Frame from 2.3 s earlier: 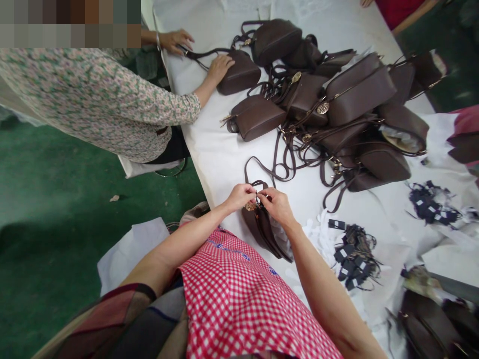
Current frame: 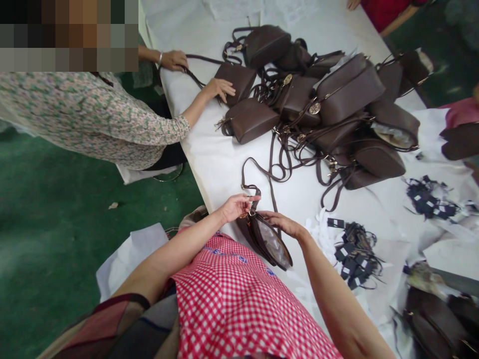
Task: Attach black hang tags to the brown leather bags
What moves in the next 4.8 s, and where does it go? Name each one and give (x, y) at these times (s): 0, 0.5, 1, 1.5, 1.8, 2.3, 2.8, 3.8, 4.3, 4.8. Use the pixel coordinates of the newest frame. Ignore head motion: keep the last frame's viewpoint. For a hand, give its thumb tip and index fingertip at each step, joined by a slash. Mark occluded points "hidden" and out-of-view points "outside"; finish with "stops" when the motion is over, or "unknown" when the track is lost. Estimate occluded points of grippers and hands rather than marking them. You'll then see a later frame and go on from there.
brown leather bag with strap: (266, 239) (260, 245) (259, 247) (255, 241) (254, 241) (250, 235) (270, 253) (311, 286) (333, 267) (275, 193)
black hang tag: (255, 203) (254, 207) (265, 212) (245, 205) (241, 209) hidden hidden hidden hidden hidden
left hand: (249, 201)/(247, 200) (248, 205)/(246, 204) (251, 208)/(253, 203) (247, 203)/(249, 200) (239, 204)/(243, 202) (248, 201)/(244, 204) (279, 224)/(297, 227) (340, 249)/(330, 246) (331, 270)/(308, 251) (285, 157)/(287, 161)
right hand: (267, 223)/(255, 215) (263, 231)/(261, 233) (270, 211)/(269, 215) (244, 204)/(241, 206) (248, 213)/(246, 205) (250, 236)/(254, 225) (329, 246)/(302, 215) outside (339, 270)/(341, 243) unknown

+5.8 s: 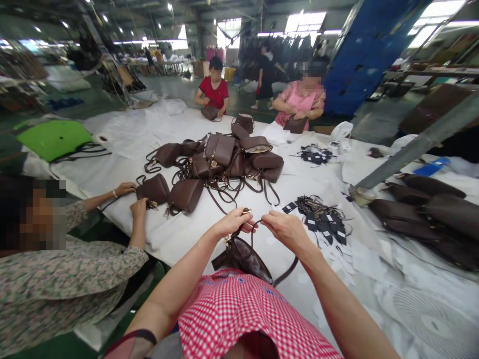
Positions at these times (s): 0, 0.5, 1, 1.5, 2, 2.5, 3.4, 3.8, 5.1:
brown leather bag with strap: (245, 259) (240, 246) (242, 257) (244, 256) (244, 256) (249, 258) (257, 256) (256, 256) (255, 235)
white paper strip: hidden hidden hidden hidden hidden hidden (320, 281) (307, 262) hidden
left hand: (257, 214)/(250, 218) (235, 202)/(234, 211) (202, 196)/(204, 206) (252, 214)/(251, 218) (255, 229)/(247, 226) (247, 245)/(249, 242) (252, 233)/(243, 234) (250, 230)/(240, 232) (251, 246)/(254, 234)
right hand: (264, 220)/(267, 223) (272, 218)/(269, 219) (271, 234)/(267, 236) (249, 218)/(250, 219) (256, 225)/(243, 207) (255, 232)/(253, 231) (320, 274)/(312, 266) (311, 266)/(312, 268) unknown

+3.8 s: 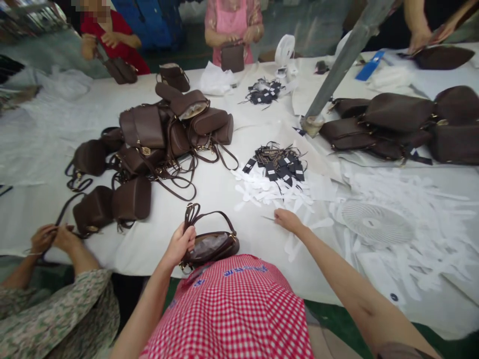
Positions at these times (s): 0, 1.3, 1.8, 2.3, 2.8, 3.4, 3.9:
brown leather bag with strap: (212, 248) (206, 226) (203, 240) (200, 255) (204, 265) (209, 264) (214, 259)
white paper strip: (270, 218) hidden hidden hidden (195, 246) (202, 242) (209, 233)
left hand: (196, 226)/(190, 231) (204, 241)/(206, 224) unknown

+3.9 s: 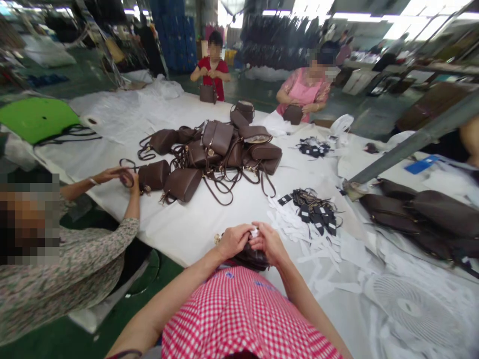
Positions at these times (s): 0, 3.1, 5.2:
right hand: (252, 228)/(250, 228) (249, 232)/(247, 225) (252, 256)/(252, 257)

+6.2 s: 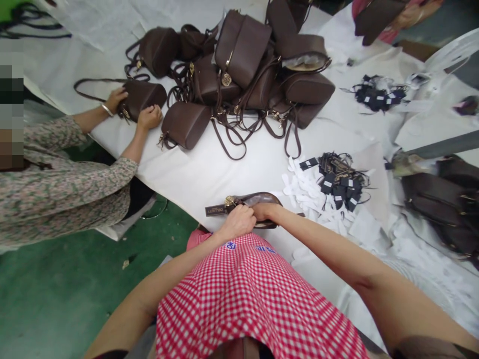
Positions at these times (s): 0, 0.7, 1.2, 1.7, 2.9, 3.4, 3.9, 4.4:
brown leather bag with strap: (256, 208) (261, 206) (265, 210) (264, 207) (257, 213) (255, 214) (249, 211) (253, 220)
left hand: (254, 220)/(250, 223) (260, 222)/(258, 216) (266, 215)/(265, 217) (262, 208)/(266, 202) (271, 228)/(277, 224) (275, 232)/(272, 227) (265, 221)/(261, 224) (254, 209)/(252, 213)
right hand: (250, 217)/(250, 219) (265, 212)/(263, 212) (277, 208)/(273, 203) (277, 209)/(274, 203) (278, 229)/(277, 221) (277, 233)/(281, 217) (256, 223)/(261, 220) (262, 229)/(265, 231)

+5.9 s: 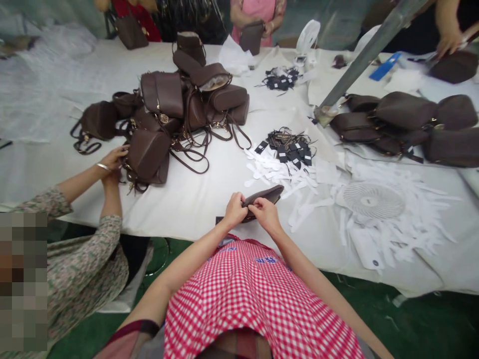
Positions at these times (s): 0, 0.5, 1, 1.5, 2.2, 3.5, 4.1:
brown leather bag with strap: (260, 201) (261, 200) (262, 198) (263, 197) (266, 196) (270, 191) (270, 190)
left hand: (244, 210)/(244, 204) (244, 219)/(247, 208) (248, 217)/(253, 203) (249, 217)/(252, 205) (253, 213)/(256, 204) (266, 213)/(269, 205) (267, 212)/(268, 203)
right hand: (252, 205)/(255, 210) (255, 206)/(260, 209) (255, 209)/(261, 210) (256, 212)/(259, 209) (258, 208)/(260, 211) (275, 210)/(276, 210) (274, 207)/(274, 203)

